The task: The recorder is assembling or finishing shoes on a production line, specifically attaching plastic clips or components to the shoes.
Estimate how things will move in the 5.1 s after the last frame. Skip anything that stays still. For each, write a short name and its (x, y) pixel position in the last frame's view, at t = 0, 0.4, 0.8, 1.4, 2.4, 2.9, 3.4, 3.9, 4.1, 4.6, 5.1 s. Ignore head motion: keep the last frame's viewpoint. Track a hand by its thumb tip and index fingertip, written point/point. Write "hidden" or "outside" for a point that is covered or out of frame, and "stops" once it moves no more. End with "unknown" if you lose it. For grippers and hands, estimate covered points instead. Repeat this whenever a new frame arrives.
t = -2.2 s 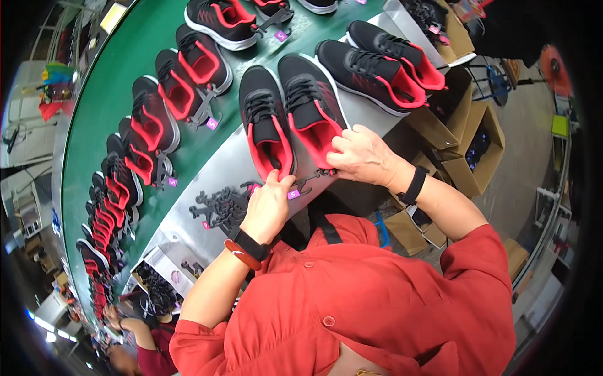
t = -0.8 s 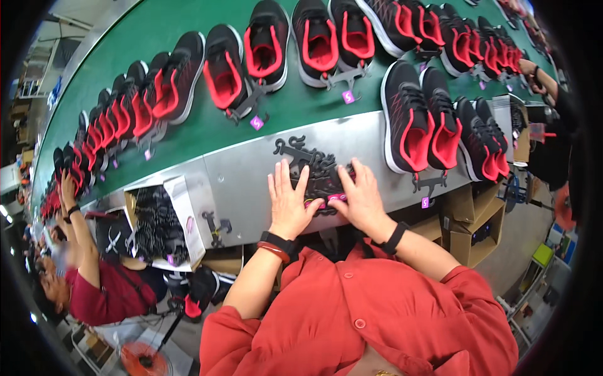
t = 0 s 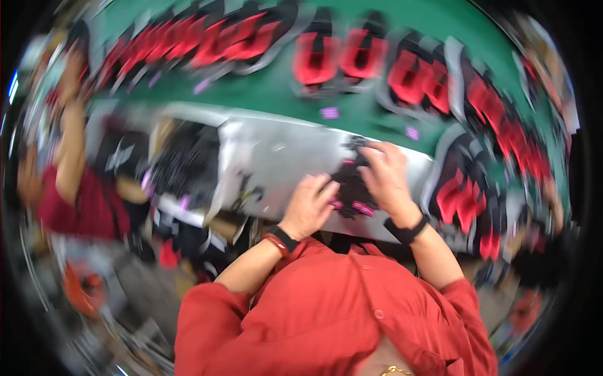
pile of black hangers with pink tags: (353, 183) (347, 187) (370, 199) stops
black and red sneaker: hidden (165, 231) (165, 231) (180, 211) (209, 102) (253, 13) (282, 29) (267, 41) (265, 41) (257, 45) (253, 41)
black and red sneaker: hidden (188, 244) (188, 244) (202, 233) (232, 151) (301, 35) (331, 50) (330, 57) stops
black shoe hanger with pink tag: hidden hidden hidden hidden hidden hidden (314, 144) (276, 133) (270, 146) (276, 157) (272, 159)
left hand: (330, 207)/(336, 185) (260, 272)/(259, 270) (184, 278)/(183, 276) (182, 238)/(173, 229) (234, 238)/(237, 214) (275, 68)/(263, 46) (300, 53)/(295, 47) (250, 87)/(261, 72) (249, 93)/(258, 76) (253, 97)/(257, 79) (247, 91)/(264, 68)
right hand: (364, 171)/(365, 152) (338, 212)/(326, 214) (243, 254)/(232, 256) (210, 235)/(221, 229) (325, 189)/(323, 180) (324, 192)/(326, 192) (348, 138)/(349, 131) (278, 109)/(278, 99) (270, 118)/(269, 106) (275, 123)/(270, 109) (267, 106)/(263, 105)

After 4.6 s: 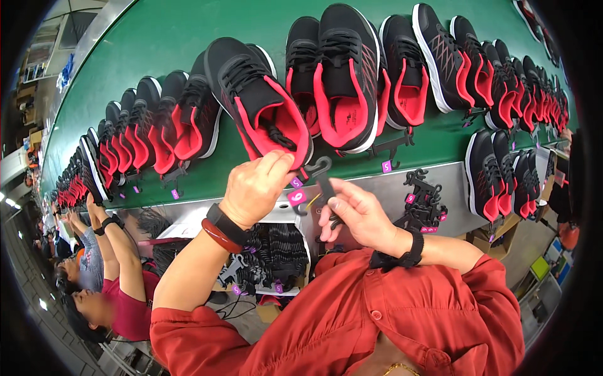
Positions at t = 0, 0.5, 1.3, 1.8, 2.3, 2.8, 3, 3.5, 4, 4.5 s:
black and red sneaker: (259, 103) (248, 97) (225, 105) (230, 106) (256, 140) (205, 272) (175, 291) (189, 256) (176, 260) (176, 260)
black and red sneaker: (347, 80) (347, 80) (341, 71) (350, 57) (351, 67) (258, 190) (204, 231) (223, 247) (213, 262) (213, 262)
black shoe hanger with pink tag: (318, 188) (309, 194) (285, 160) (296, 165) (347, 241) (269, 324) (229, 330) (226, 313) (222, 317) (217, 320)
left hand: (292, 177)/(289, 158) (281, 171)/(290, 139) (248, 181)/(261, 163) (245, 175)/(264, 156) (305, 256)/(306, 238) (244, 329)/(244, 323) (208, 335)/(207, 331) (208, 307)/(206, 304) (220, 317)/(207, 317) (293, 306)/(290, 304)
right hand: (332, 201)/(316, 182) (317, 188)/(308, 181) (333, 160)/(345, 126) (331, 138)/(342, 111) (378, 175)/(380, 150) (300, 292)/(280, 287) (246, 316)/(226, 310) (252, 314)/(230, 314) (443, 186)/(440, 180) (440, 154)/(442, 148)

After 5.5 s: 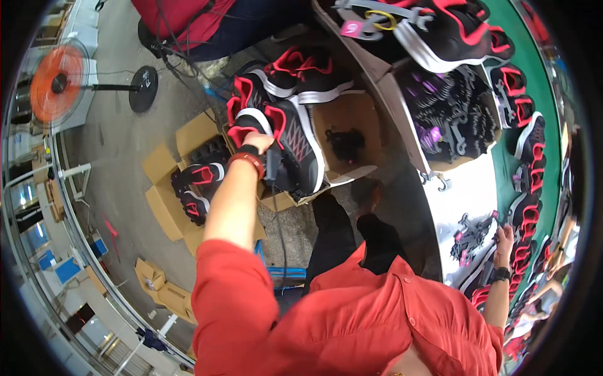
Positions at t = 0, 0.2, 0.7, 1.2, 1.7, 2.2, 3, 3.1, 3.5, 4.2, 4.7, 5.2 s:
black and red sneaker: (443, 36) (443, 36) (443, 36) (443, 36) (443, 36) (443, 36) (443, 36) (443, 36) (459, 38) (476, 48) stops
black and red sneaker: (297, 146) (277, 155) (485, 274) (517, 165) (476, 160) (496, 172) (531, 106) stops
black and red sneaker: (250, 127) (223, 142) (503, 203) (493, 189) (482, 197) (488, 209) (536, 138) stops
bundle of black hangers with purple tags: hidden hidden hidden hidden hidden hidden hidden (455, 111) (455, 111) (454, 118) (531, 146) (506, 221)
left hand: (273, 147)/(268, 147) (243, 159)/(238, 153) (492, 250)/(493, 252) (500, 203)/(503, 202) (462, 184)/(465, 156) (480, 206)/(487, 171) (514, 132)/(522, 125) (485, 93)/(496, 87) (460, 70)/(473, 64) (472, 88)/(487, 66) (516, 137)/(495, 116) (516, 227)/(495, 189)
right hand: (501, 230)/(503, 228) (491, 229)/(495, 223) (493, 235)/(498, 229) (498, 217)/(489, 200) (486, 228)/(487, 208) (491, 245)/(493, 225) (540, 175)/(548, 163) (515, 133)/(518, 119) (466, 93)/(460, 78) (452, 107)/(445, 89) (544, 151)/(534, 120) (513, 253)/(510, 236)

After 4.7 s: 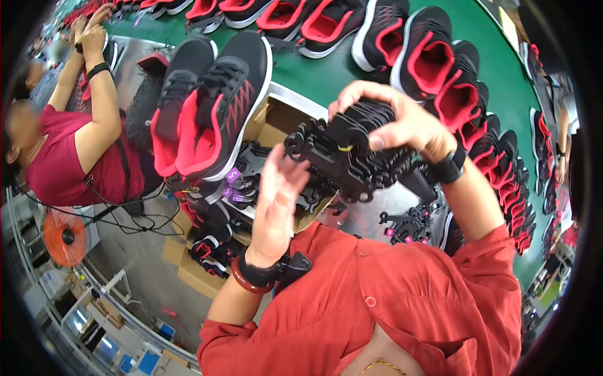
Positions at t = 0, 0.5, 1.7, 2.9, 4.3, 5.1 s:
bundle of black hangers with purple tags: (351, 150) (386, 228) (412, 289) (422, 299) (433, 304) (439, 253)
yellow rubber band: (346, 148) hidden (404, 293) hidden (417, 311) (426, 285)
left hand: (282, 191)/(290, 149) (391, 235)/(375, 184) (399, 308)/(419, 251) (425, 296)/(417, 279) (422, 305)/(431, 283) (449, 237)/(446, 236)
right hand: (365, 152)/(340, 112) (403, 260)/(396, 241) (412, 297)/(406, 289) (419, 295)/(413, 289) (415, 315)/(418, 311) (425, 286)/(423, 283)

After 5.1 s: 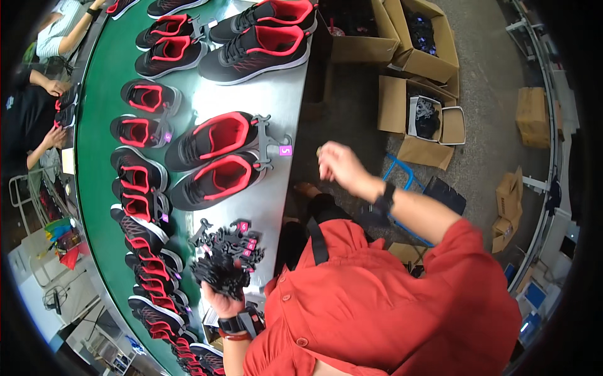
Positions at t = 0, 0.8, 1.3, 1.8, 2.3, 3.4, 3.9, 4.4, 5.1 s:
black and red sneaker: (166, 330) (166, 330) (166, 330) (166, 330) (166, 330) (167, 326) (170, 344) (176, 351) (176, 350)
black and red sneaker: (155, 318) (155, 318) (155, 318) (155, 318) (155, 318) (155, 318) (155, 318) (155, 318) (162, 331)
bundle of black hangers with purple tags: (221, 273) (230, 295) (220, 284) (228, 284) (222, 290) (218, 281) stops
left hand: (202, 277)/(210, 259) (225, 298)/(221, 279) (221, 290)/(227, 279) (247, 287)/(238, 280) (247, 301)/(239, 294) (191, 338)/(184, 335) (192, 346)/(186, 344) (193, 348)/(185, 348) (190, 357)/(184, 352)
right hand: (321, 154)/(318, 161) (250, 307)/(210, 279) (231, 294)/(199, 283) (224, 280)/(207, 289) (219, 275)/(205, 284) (222, 328)/(220, 329) (181, 340)/(181, 338) (186, 349)/(190, 345) (178, 341)/(167, 337)

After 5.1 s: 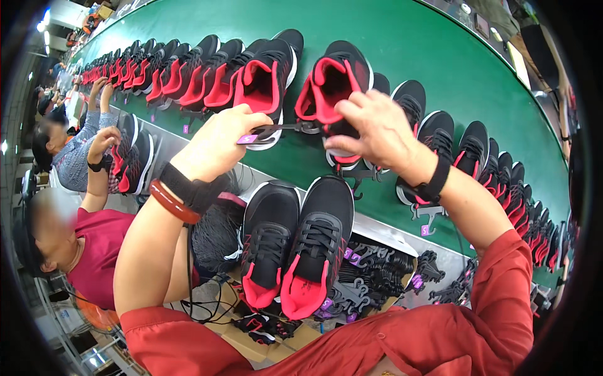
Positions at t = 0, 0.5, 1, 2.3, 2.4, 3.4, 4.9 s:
black and red sneaker: (264, 89) (262, 97) (264, 105) (245, 249) (243, 254) (239, 255) hidden
black and red sneaker: (341, 92) (347, 78) (376, 74) (315, 225) (315, 228) (305, 278) (305, 278)
black shoe hanger with purple tag: (281, 130) (290, 128) (298, 122) (271, 334) (269, 335) hidden hidden
left hand: (250, 136)/(269, 123) (254, 135)/(270, 127) (264, 131)/(277, 129) (229, 330)/(274, 319) (226, 332)/(274, 322) (221, 348)/(241, 340) (460, 294)/(470, 286)
right hand: (332, 143)/(346, 115) (335, 145)/(347, 113) (340, 136)/(355, 111) (314, 317)/(313, 315) (314, 317)/(314, 316) (458, 252)/(458, 245) (516, 219)/(511, 221)

